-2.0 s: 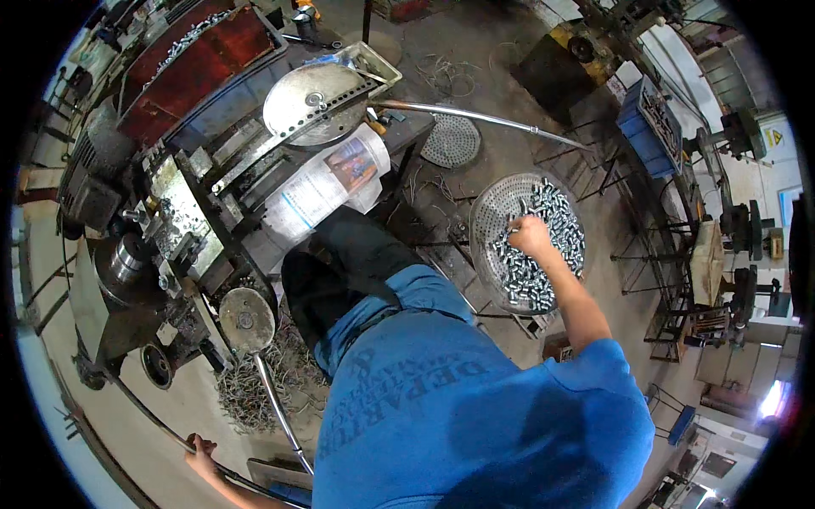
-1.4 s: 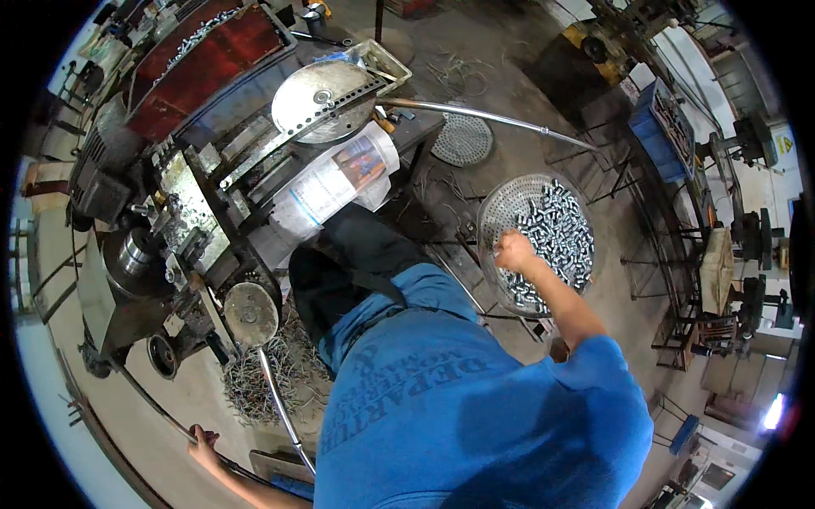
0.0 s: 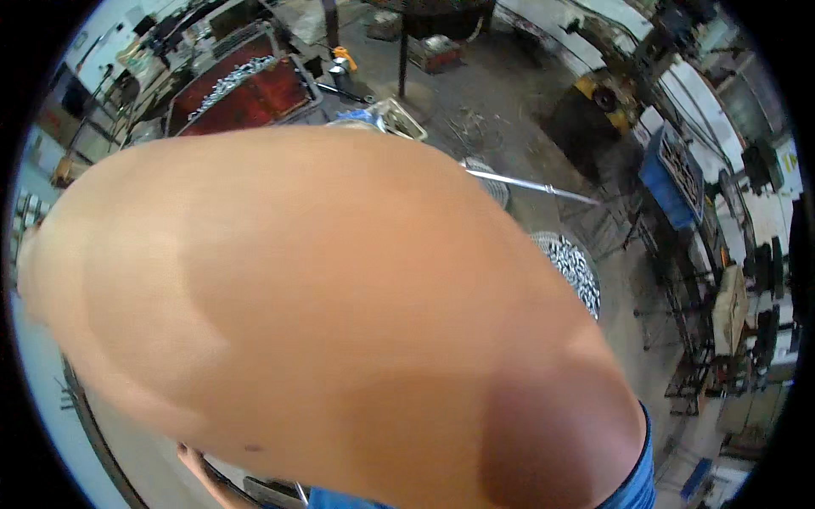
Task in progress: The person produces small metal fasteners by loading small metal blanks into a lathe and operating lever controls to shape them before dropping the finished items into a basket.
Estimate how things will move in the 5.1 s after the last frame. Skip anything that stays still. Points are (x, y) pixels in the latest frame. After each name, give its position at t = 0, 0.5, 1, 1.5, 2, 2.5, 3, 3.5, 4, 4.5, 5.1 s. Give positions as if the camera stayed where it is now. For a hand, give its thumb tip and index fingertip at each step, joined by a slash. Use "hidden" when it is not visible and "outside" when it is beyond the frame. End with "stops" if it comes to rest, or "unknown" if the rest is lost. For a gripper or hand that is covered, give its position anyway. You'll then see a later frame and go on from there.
long curved metal clamp lever: (219, 478) (170, 452) (170, 452) (170, 452) (170, 452) (196, 453) (180, 467) (169, 444) stops
steel feed lever with disc and perforated link: (516, 182) (516, 182) (516, 182) (516, 182) hidden hidden hidden hidden (477, 181) (465, 219) (444, 235)
metal lathe tool carriage: (223, 251) (223, 251) (223, 251) (223, 251) (223, 251) (223, 251) (223, 251) (223, 251) (242, 240) (231, 248) (219, 252)
small metal fastener blank: hidden (164, 359) (222, 333) (220, 339) (182, 251) (189, 249) (192, 240) (188, 248) (184, 256) stops
left hand: (191, 429)/(191, 429) (181, 390)/(183, 380) (213, 342)/(227, 344) (213, 354)/(228, 360) (176, 432)/(167, 420) (226, 454)/(219, 460) (198, 481)/(195, 478) (207, 420)/(202, 423) (236, 383)/(229, 380) (258, 432)/(256, 428) (258, 426)/(257, 424)
right hand: (97, 361)/(91, 352) (204, 369)/(184, 358) (248, 365)/(229, 357) (248, 355)/(227, 359) (201, 261)/(192, 261) (202, 247)/(193, 251) (197, 247)/(192, 244) (227, 234)/(207, 228) (484, 183)/(476, 156) (513, 256)/(520, 243) (494, 281)/(500, 264)

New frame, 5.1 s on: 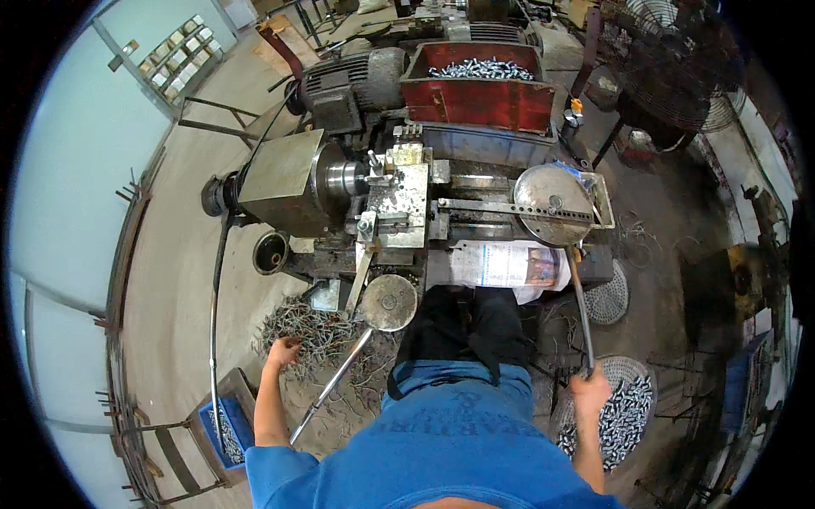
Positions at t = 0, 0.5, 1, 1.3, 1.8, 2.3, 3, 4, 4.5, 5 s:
long curved metal clamp lever: (214, 305) (214, 305) (214, 305) (214, 305) (214, 305) (231, 314) (235, 303) (225, 292) (225, 297) (233, 329)
steel feed lever with disc and perforated link: (585, 318) (647, 293) stops
small black switch handle: hidden (303, 292) (321, 290) (317, 294) hidden hidden hidden hidden hidden hidden
left hand: (298, 347)/(298, 345) (301, 299)/(293, 288) (328, 297)/(318, 303) (321, 306)/(311, 304) (213, 323)/(211, 327) (250, 328)/(246, 334) (249, 315)/(250, 318) (236, 304)/(236, 306) (237, 312)/(230, 307) (436, 291)/(435, 291)
right hand: (583, 377)/(595, 367) (597, 322)/(615, 295) (551, 350)/(554, 334) (544, 282)/(543, 261) (367, 196)/(367, 187) (371, 190)/(374, 181) (583, 214)/(583, 190) (589, 395)/(594, 391) (600, 389)/(602, 387) (476, 338)/(462, 312)

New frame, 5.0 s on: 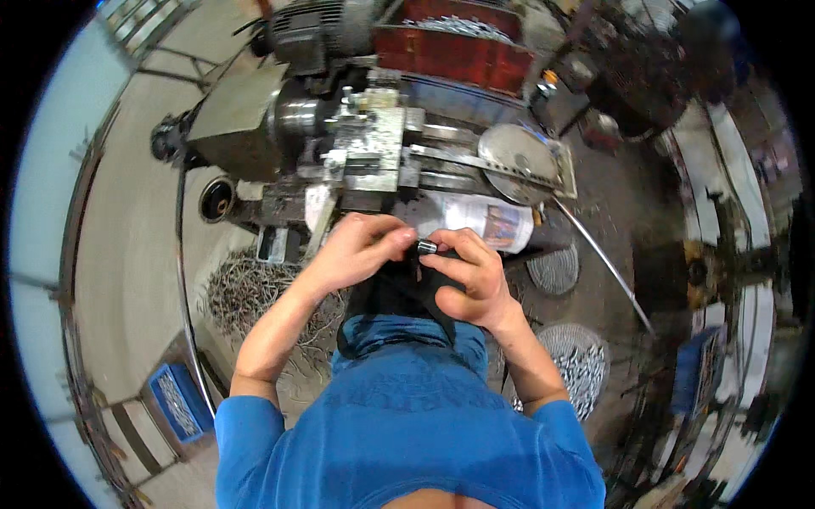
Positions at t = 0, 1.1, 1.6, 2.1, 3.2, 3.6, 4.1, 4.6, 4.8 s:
long curved metal clamp lever: (181, 280) (165, 265) (182, 287) (145, 273) (159, 259) stops
steel feed lever with disc and perforated link: (607, 263) hidden hidden hidden (603, 267) (541, 279) (570, 277) (608, 262) (608, 262)
small metal fastener blank: (427, 247) (327, 118) (328, 121) (336, 121) (324, 117) stops
left hand: (407, 235)/(403, 237) (185, 269)/(181, 253) (205, 308)/(197, 304) (146, 304)/(147, 299) (248, 291)/(243, 286) (250, 316)/(247, 314) (253, 287)/(252, 287) (276, 247)/(265, 255) (279, 252)/(269, 254)
right hand: (448, 289)/(434, 260) (351, 144)/(339, 132) (345, 129)/(337, 123) (344, 127)/(336, 119) (597, 286)/(608, 276) (533, 334)/(544, 326) (580, 315)/(593, 301) (541, 292)/(549, 271) (544, 271)/(548, 251)

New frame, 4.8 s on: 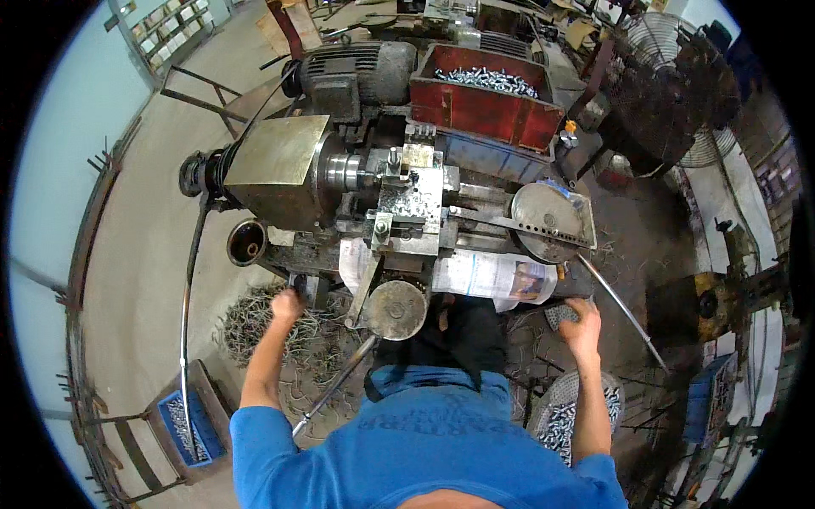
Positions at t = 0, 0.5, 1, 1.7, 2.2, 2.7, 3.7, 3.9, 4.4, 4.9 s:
long curved metal clamp lever: (187, 290) (187, 290) (188, 316) (178, 330) (213, 339) (210, 317) (288, 300) stops
left hand: (307, 296)/(297, 297) (245, 304)/(237, 295) (198, 340)/(191, 345) (187, 339)/(183, 339) (243, 349)/(236, 351) (235, 325)/(236, 327) (276, 283)/(272, 261) (276, 296)/(271, 272) (285, 302)/(280, 280) (416, 305)/(415, 303)
right hand: (568, 324)/(572, 304) (434, 200)/(423, 179) (400, 180)/(395, 173) (390, 184)/(384, 176) (384, 178)/(385, 170) (476, 127)/(462, 88) (575, 403)/(576, 401) (569, 401)/(573, 400) (573, 399)/(578, 397) (473, 358)/(472, 331)

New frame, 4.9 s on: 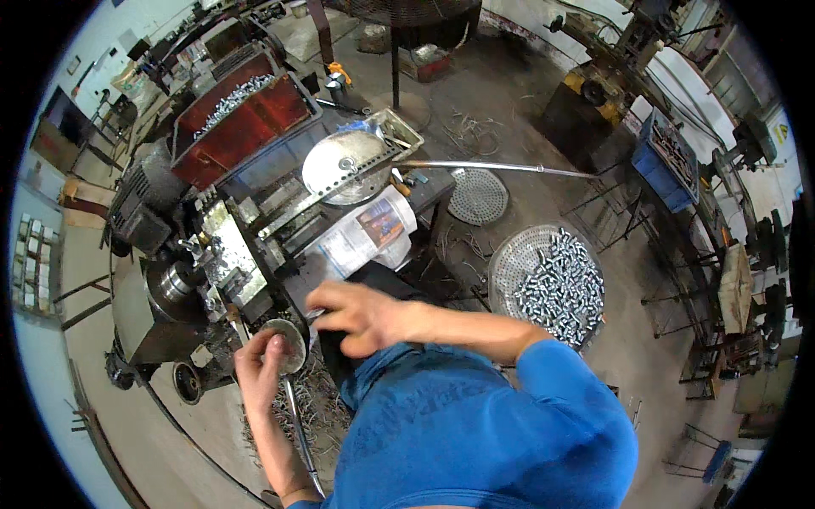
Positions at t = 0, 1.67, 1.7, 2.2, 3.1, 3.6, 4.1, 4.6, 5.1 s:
long curved metal clamp lever: (191, 439) (207, 466) (207, 466) (206, 470) (188, 465) stops
steel feed lever with disc and perforated link: (503, 167) (503, 167) (503, 167) (503, 167) (503, 167) (492, 171) (439, 236) (473, 193) (489, 166)
metal lathe tool carriage: (233, 255) (233, 255) (233, 255) (233, 255) (233, 255) (252, 251) (224, 268) stops
small metal fastener blank: (313, 314) (194, 267) (194, 268) (197, 268) (182, 278) stops
left hand: (275, 341)/(279, 338) (238, 469)/(227, 470) (240, 468)/(230, 471) (233, 490)/(228, 490) (256, 397)/(246, 390) (270, 444)/(267, 444) (282, 446)/(282, 447) (265, 426)/(264, 426) (254, 380)/(255, 393)
right hand: (352, 341)/(328, 323) (211, 263)/(205, 267) (210, 264)/(204, 268) (211, 267)/(203, 267) (389, 204)/(367, 191) (503, 183)/(506, 175) (472, 276)/(478, 261) (503, 208)/(504, 183) (453, 249)/(446, 229)

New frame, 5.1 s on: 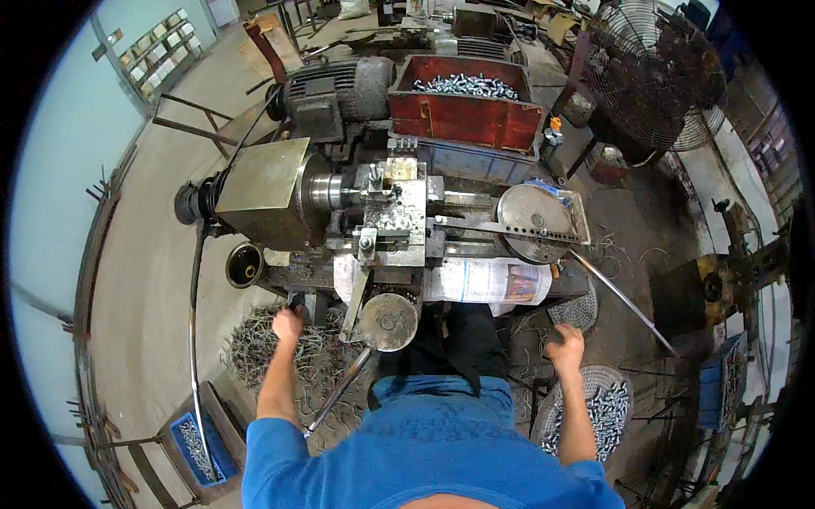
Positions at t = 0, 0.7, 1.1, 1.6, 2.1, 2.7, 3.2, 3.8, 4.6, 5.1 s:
long curved metal clamp lever: (192, 318) (192, 318) (207, 331) (217, 324) (213, 324) (198, 321) (214, 327) (201, 366) (201, 366) (212, 345)
small metal fastener blank: (350, 192) (350, 192) (369, 159) (394, 118) hidden hidden hidden hidden hidden hidden
small metal fastener blank: hidden hidden hidden hidden hidden hidden hidden (412, 309) (382, 307) (362, 186)
left hand: (301, 307)/(291, 316) (239, 309)/(235, 302) (225, 349)/(208, 355) (233, 339)/(231, 343) (225, 333)/(226, 335) (213, 328)/(217, 328) (238, 348)/(222, 339) (405, 315)/(399, 316) (374, 308)/(373, 312) (220, 356)/(207, 342)
right hand: (554, 343)/(560, 324) (413, 217)/(401, 198) (359, 205)/(359, 197) (402, 148)/(398, 132) (572, 248)/(572, 223) (588, 395)/(590, 394) (593, 372)/(597, 369) (425, 351)/(404, 328) (410, 333)/(382, 318) (380, 200)/(369, 195)

